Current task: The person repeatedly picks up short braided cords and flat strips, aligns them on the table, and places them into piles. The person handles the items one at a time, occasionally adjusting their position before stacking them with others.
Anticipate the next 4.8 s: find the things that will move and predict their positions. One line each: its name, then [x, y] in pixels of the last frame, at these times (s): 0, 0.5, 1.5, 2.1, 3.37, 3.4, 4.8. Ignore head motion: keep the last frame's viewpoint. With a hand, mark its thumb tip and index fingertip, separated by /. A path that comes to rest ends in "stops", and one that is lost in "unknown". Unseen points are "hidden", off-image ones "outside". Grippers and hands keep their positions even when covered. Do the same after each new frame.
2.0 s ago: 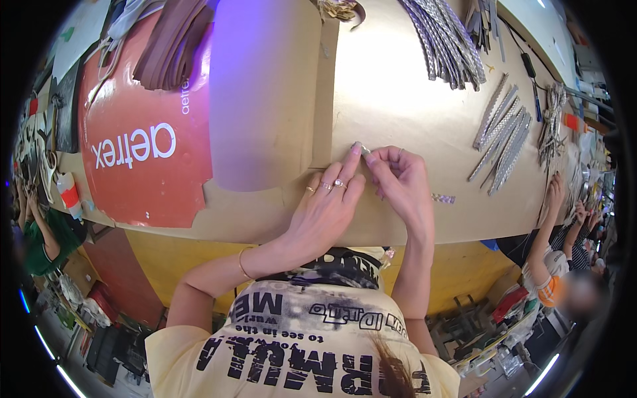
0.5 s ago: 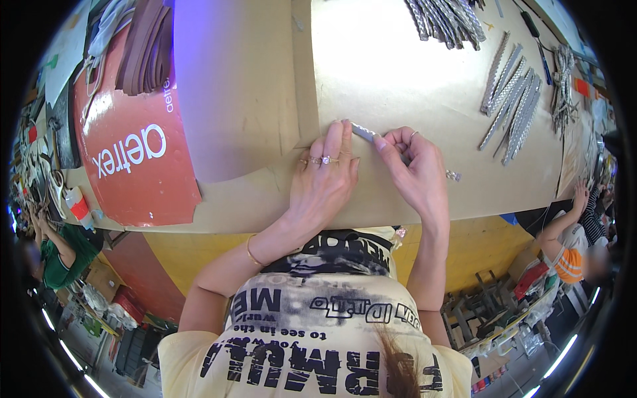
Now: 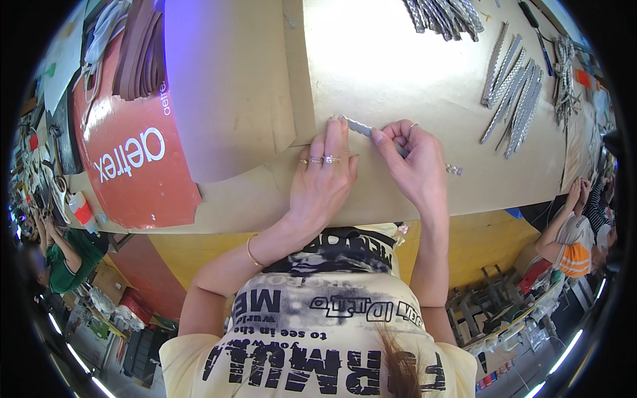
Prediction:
silver braided cord: [369, 129] [374, 132] [393, 139] [377, 129] [394, 150] [394, 150] [368, 118]
flat gray strip: [368, 132] [373, 135] [393, 142] [374, 127] [381, 175] [382, 175] [364, 117]
left hand: [346, 160]/[339, 120] [350, 163]/[366, 129] [345, 165]/[344, 131] [358, 163]/[373, 133] [363, 176]/[372, 160] [360, 171]/[370, 159] [367, 163]/[360, 127]
right hand: [378, 133]/[386, 143] [376, 133]/[384, 141] [377, 128]/[382, 135] [384, 123]/[384, 137] [391, 185]/[396, 180] [387, 187]/[394, 180] [373, 120]/[370, 126]

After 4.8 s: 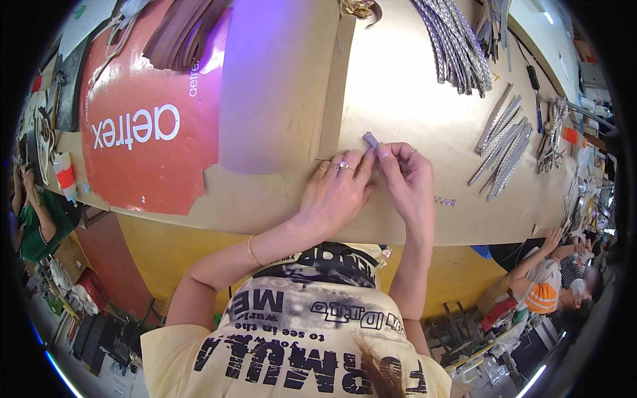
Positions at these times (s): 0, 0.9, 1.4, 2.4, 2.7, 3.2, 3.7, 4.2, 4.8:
silver braided cord: [376, 147] [436, 199] [384, 152] [382, 151] [390, 163] [391, 165] [396, 168] [391, 165] [394, 171]
flat gray strip: [374, 145] [372, 141] [382, 155] [381, 154] [390, 166] [390, 169] [396, 171] [391, 169] [395, 175]
left hand: [367, 187]/[369, 154] [364, 179]/[364, 138] [357, 170]/[361, 135] [356, 186]/[374, 152] [359, 185]/[378, 151] [350, 185]/[385, 162] [349, 186]/[388, 165] [354, 184]/[380, 154] [348, 186]/[390, 164]
right hand: [383, 149]/[377, 154] [381, 144]/[377, 153] [388, 155]/[388, 167] [387, 156]/[388, 166] [398, 169]/[398, 182] [400, 172]/[399, 182] [403, 170]/[398, 180] [402, 170]/[400, 179] [407, 182]/[409, 193]

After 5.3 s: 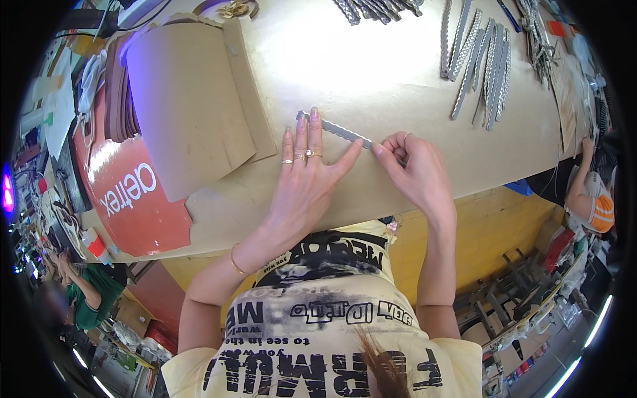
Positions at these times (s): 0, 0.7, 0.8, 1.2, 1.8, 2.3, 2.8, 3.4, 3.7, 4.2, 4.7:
left hand: [319, 167]/[359, 138] [334, 176]/[360, 140] [334, 177]/[363, 142] [344, 175]/[374, 146] [341, 179]/[377, 147] [352, 178]/[387, 150] [350, 178]/[387, 151] [358, 177]/[397, 152] [377, 186]/[405, 153] [376, 185]/[402, 152] [348, 187]/[329, 138]
right hand: [380, 148]/[387, 156] [392, 154]/[400, 163] [393, 154]/[401, 162] [393, 152]/[399, 158] [407, 153]/[410, 160] [416, 157]/[419, 163] [420, 151]/[420, 159] [419, 149]/[420, 158] [415, 150]/[419, 156] [416, 177]/[418, 152] [416, 180]/[412, 151]

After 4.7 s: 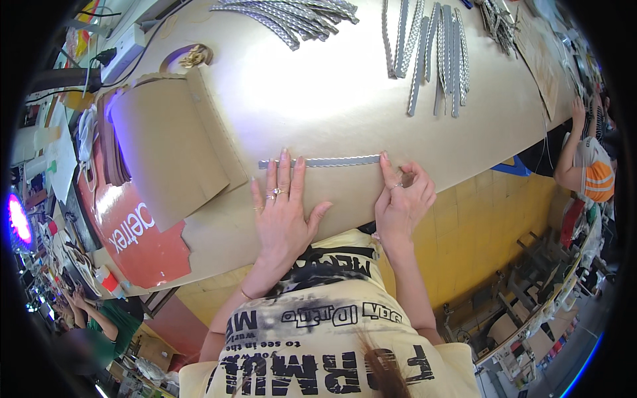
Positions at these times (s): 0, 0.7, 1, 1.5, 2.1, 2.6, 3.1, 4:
silver braided cord: [321, 160] [316, 158] [311, 159] [440, 59] hidden hidden hidden hidden
flat gray strip: [321, 163] [316, 161] [310, 161] [440, 59] hidden hidden hidden hidden
silver braided cord: hidden hidden hidden hidden [276, 8] [291, 104] [338, 156] [339, 165]
left hand: [325, 202]/[298, 159] [319, 197]/[291, 156] [320, 198]/[292, 157] [310, 193]/[284, 163] [310, 189]/[288, 160] [300, 194]/[286, 168] [331, 191]/[328, 151] [339, 195]/[329, 156]
right hand: [393, 183]/[381, 155] [337, 195]/[364, 157] [329, 177]/[330, 155] [427, 98]/[431, 82] [278, 10]/[287, 5] [296, 108]/[311, 111] [542, 135]/[540, 137] [551, 127]/[549, 134]

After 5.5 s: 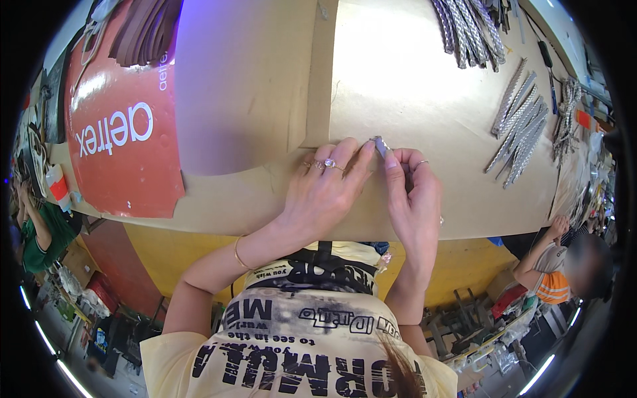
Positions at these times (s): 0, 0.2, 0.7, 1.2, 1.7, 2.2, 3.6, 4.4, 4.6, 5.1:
silver braided cord: [385, 147] [385, 147] [382, 148] [391, 159] [386, 156] [385, 160] [394, 176] [384, 171] [375, 164] [376, 160]
flat gray strip: [382, 149] [382, 149] [382, 152] [389, 163] [385, 160] [383, 163] [393, 180] [384, 176] [373, 166] [374, 163]
left hand: [358, 174]/[367, 146] [359, 175]/[366, 147] [352, 176]/[372, 140] [347, 170]/[369, 137] [345, 168]/[369, 137] [360, 194]/[382, 156] [355, 188]/[398, 175] [352, 198]/[389, 168] [349, 198]/[391, 169] [353, 197]/[403, 180]
right hand: [391, 156]/[389, 163] [391, 154]/[389, 163] [391, 152]/[389, 161] [403, 166]/[400, 178] [398, 165]/[397, 176] [401, 173]/[402, 183] [419, 199]/[418, 208] [411, 194]/[409, 204] [417, 200]/[416, 209] [418, 196]/[416, 203]

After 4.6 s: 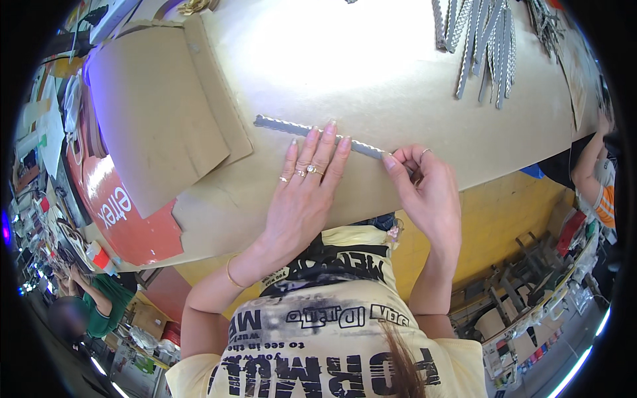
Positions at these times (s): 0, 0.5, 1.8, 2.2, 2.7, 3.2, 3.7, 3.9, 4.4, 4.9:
silver braided cord: [339, 137] [339, 132] [338, 132] [336, 131] [330, 131] [332, 129] [392, 87] [493, 31] [488, 22] [488, 22]
flat gray strip: [338, 140] [339, 136] [337, 136] [336, 135] [330, 134] [332, 132] [392, 87] [493, 31] [488, 22] [488, 22]
left hand: [320, 181]/[345, 136] [324, 178]/[366, 141] [327, 178]/[371, 143] [360, 188]/[386, 152] [335, 175]/[340, 132] [305, 162]/[271, 118] [290, 159]/[263, 127] [297, 157]/[275, 123] [307, 153]/[297, 123] [304, 158]/[298, 134]
right hand: [391, 158]/[396, 167] [388, 152]/[393, 160] [407, 162]/[409, 170] [408, 163]/[414, 163] [386, 182]/[397, 153] [378, 164]/[392, 143] [420, 132]/[429, 122] [498, 61]/[519, 63] outside [383, 27]/[371, 50]

